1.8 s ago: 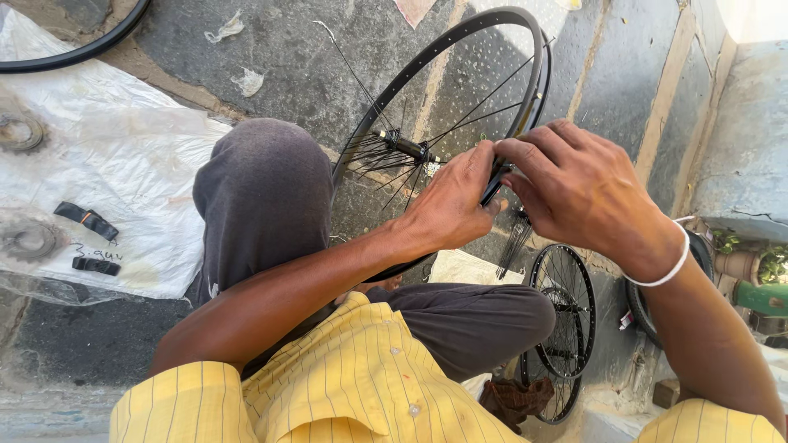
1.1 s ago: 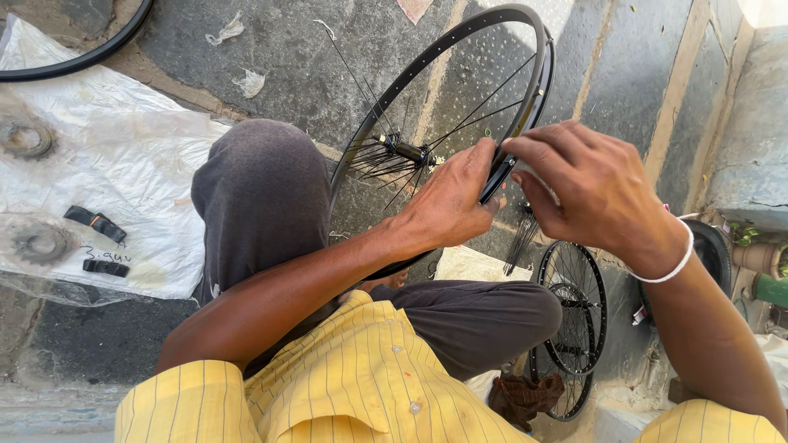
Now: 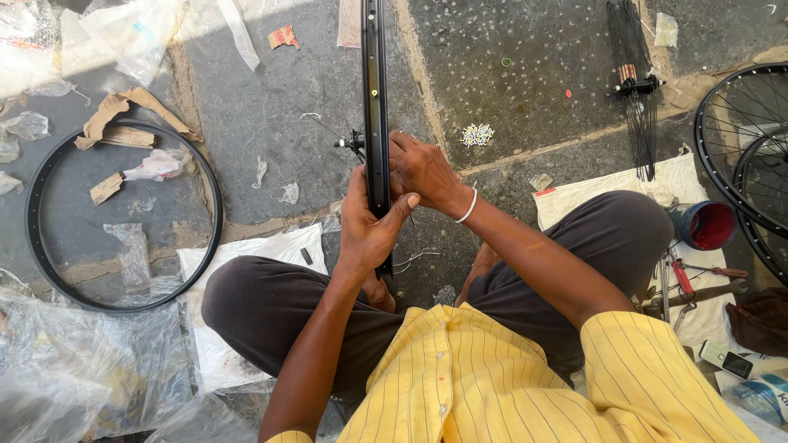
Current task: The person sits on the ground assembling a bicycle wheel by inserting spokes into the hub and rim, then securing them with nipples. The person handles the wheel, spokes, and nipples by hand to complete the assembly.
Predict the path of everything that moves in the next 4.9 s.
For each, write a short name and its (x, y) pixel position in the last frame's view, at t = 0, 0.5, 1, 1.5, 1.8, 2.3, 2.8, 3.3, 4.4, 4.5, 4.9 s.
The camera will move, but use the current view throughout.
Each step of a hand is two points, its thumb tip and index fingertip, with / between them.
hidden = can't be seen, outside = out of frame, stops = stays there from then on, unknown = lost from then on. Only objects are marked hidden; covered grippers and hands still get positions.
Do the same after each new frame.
black bicycle wheel with hub and loose spokes: (374, 123) (379, 131) (382, 112) (384, 112) (379, 135) (361, 162) (373, 162) (359, 169) (365, 134) stops
left hand: (417, 197)/(392, 170) (413, 188)/(391, 169) (410, 185)/(386, 184) (421, 160)/(398, 156) (425, 161)/(406, 147) (436, 169)/(417, 152) (445, 171)/(424, 150) (445, 172)/(425, 150) (387, 202)/(366, 187) stops
right hand: (385, 166)/(384, 147) (421, 139)/(421, 136) (462, 140)/(461, 134) (457, 58)/(456, 58) (425, 127)/(408, 117) (419, 145)/(386, 140) (434, 148)/(463, 135) (403, 162)/(401, 148) (374, 169)/(374, 162) (375, 157)/(380, 160) (382, 148)/(387, 154)

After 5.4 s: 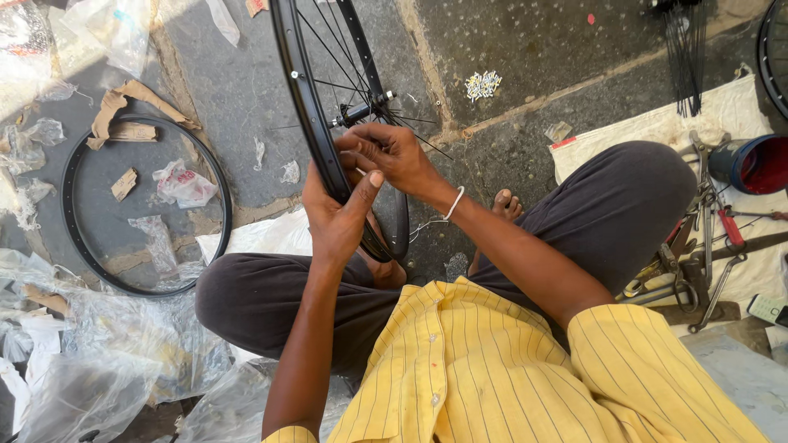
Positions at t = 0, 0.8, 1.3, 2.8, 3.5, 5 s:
black bicycle wheel with hub and loose spokes: (345, 111) (335, 122) (310, 103) (313, 157) (311, 159) (316, 109)
left hand: (377, 175)/(352, 144) (366, 166)/(343, 168) (347, 170)/(326, 181) (381, 162)/(365, 142) (390, 162)/(371, 143) (357, 161)/(336, 157)
right hand: (355, 145)/(345, 138) (435, 112)/(436, 107) (479, 116)/(486, 111) (352, 145)/(367, 125) (335, 151)/(340, 139) (476, 114)/(475, 109)

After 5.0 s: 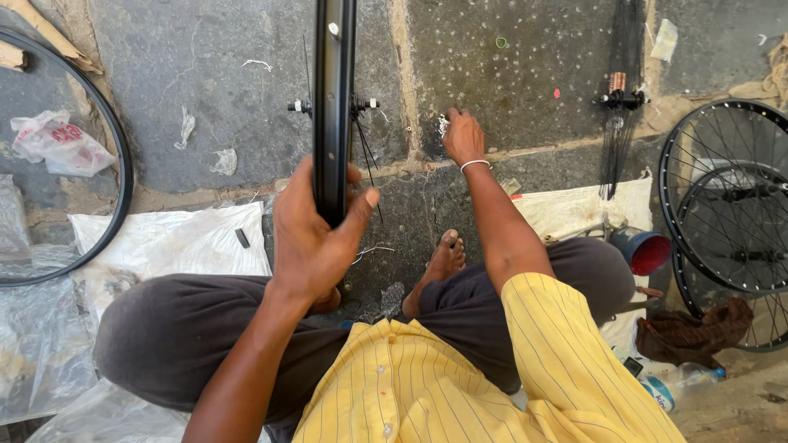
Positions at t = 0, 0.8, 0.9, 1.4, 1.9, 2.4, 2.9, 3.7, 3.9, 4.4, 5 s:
black bicycle wheel with hub and loose spokes: (332, 117) (348, 132) (358, 140) (356, 141) (310, 173) (293, 190) (295, 183) (314, 171) (324, 156) (315, 129) (325, 133)
left hand: (374, 194)/(346, 183) (403, 234)/(371, 165) (404, 234)/(376, 175) (389, 221)/(361, 154) (382, 213)/(365, 189) (386, 213)/(369, 173) (390, 210)/(374, 177) (373, 199)/(353, 163) (354, 207)/(317, 148) (338, 217)/(311, 185) (340, 221)/(311, 187)
right hand: (451, 124)/(450, 119) (398, 122)/(394, 115) (373, 149)/(374, 144) (367, 144)/(375, 143) (378, 197)/(370, 189) (358, 202)/(335, 206) (353, 210)/(390, 208) (388, 150)/(393, 146) (351, 169)/(355, 168) (333, 181)/(341, 184) (321, 191)/(318, 166)

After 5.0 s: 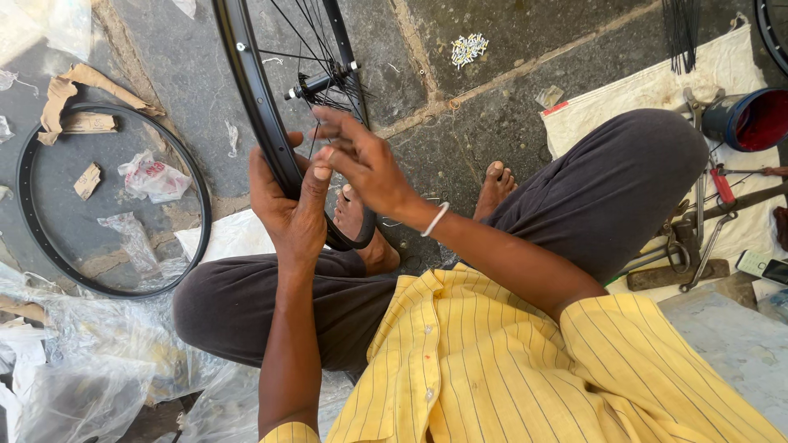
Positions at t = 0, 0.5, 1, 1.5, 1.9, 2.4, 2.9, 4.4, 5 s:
black bicycle wheel with hub and loose spokes: (308, 89) (303, 86) (310, 87) (321, 86) (302, 86) (309, 92) (286, 91) (267, 128) (274, 126)
left hand: (326, 160)/(298, 138) (333, 167)/(304, 148) (342, 173)/(309, 152) (338, 155)/(312, 138) (330, 153)/(300, 124) (347, 148)/(319, 129) (336, 151)/(309, 159) (347, 117)/(322, 99) (367, 122)/(339, 101)
right hand: (331, 152)/(324, 130) (289, 146)/(291, 136) (340, 126)/(343, 120) (349, 103)/(361, 112) (348, 116)/(338, 117) (322, 130)/(322, 116) (436, 72)/(442, 66) (307, 106)/(263, 110) (307, 127)/(306, 108)

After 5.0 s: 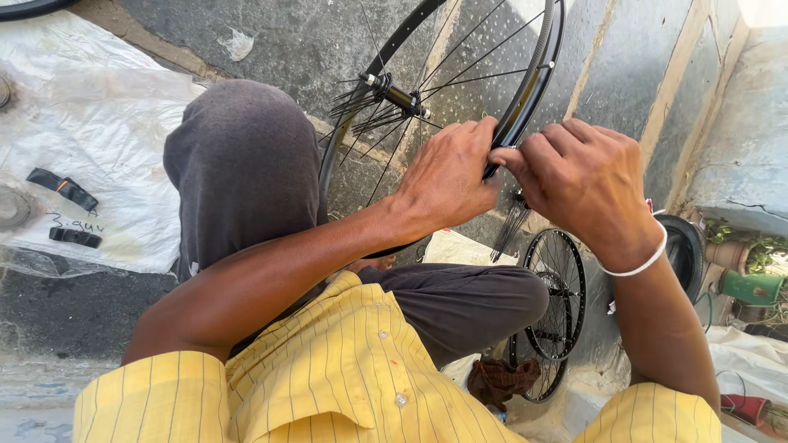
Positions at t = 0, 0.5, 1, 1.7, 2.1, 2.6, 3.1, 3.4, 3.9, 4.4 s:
black bicycle wheel with hub and loose spokes: (425, 105) (431, 105) (460, 92) (482, 70) (486, 85) (473, 112) (458, 115) (474, 127) (488, 125) (495, 128)
small silver spoke nipple: hidden hidden hidden hidden (549, 79) (507, 154) (471, 146) (504, 98) (483, 88) (489, 81)
left hand: (491, 176)/(488, 145) (492, 178)/(487, 148) (475, 169)/(451, 140) (484, 171)/(473, 138) (497, 173)/(487, 141) (495, 184)/(496, 138) (480, 182)/(468, 155) (463, 153)/(459, 114) (449, 155)/(448, 103) (453, 150)/(451, 96)
right hand: (504, 156)/(526, 148) (504, 152)/(524, 147) (496, 120)/(498, 123) (430, 139)/(437, 142) (551, 86)/(546, 81) (507, 156)/(520, 129) (519, 142)/(526, 125) (429, 150)/(407, 136) (436, 153)/(402, 128) (448, 157)/(421, 127)

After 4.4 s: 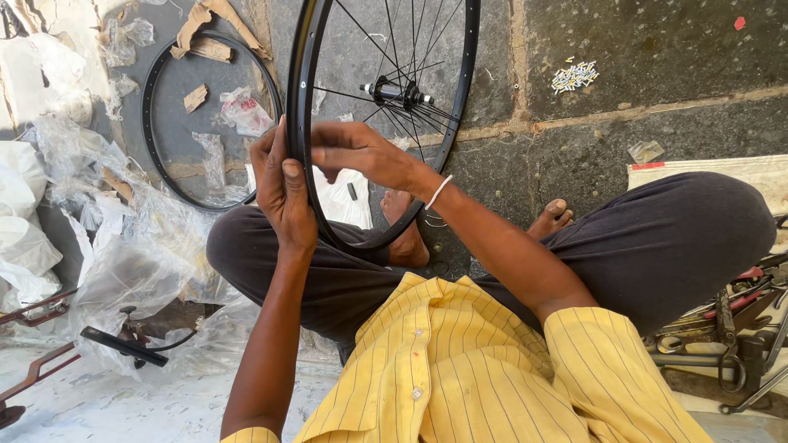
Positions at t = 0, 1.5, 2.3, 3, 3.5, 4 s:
black bicycle wheel with hub and loose spokes: (387, 94) (387, 94) (407, 82) (398, 78) stops
small silver spoke nipple: (303, 85) (316, 63) (373, 18) (349, 16) (348, 20) (365, 35)
left hand: (293, 164)/(284, 123) (296, 144)/(292, 103) (407, 160)/(385, 136) (402, 155)/(383, 138) (400, 155)/(382, 140) (411, 148)/(385, 126)
right hand: (316, 164)/(299, 153) (329, 142)/(317, 124) (429, 119)/(436, 114) (424, 106)/(432, 112) (427, 96)/(434, 105) (413, 113)/(406, 97)

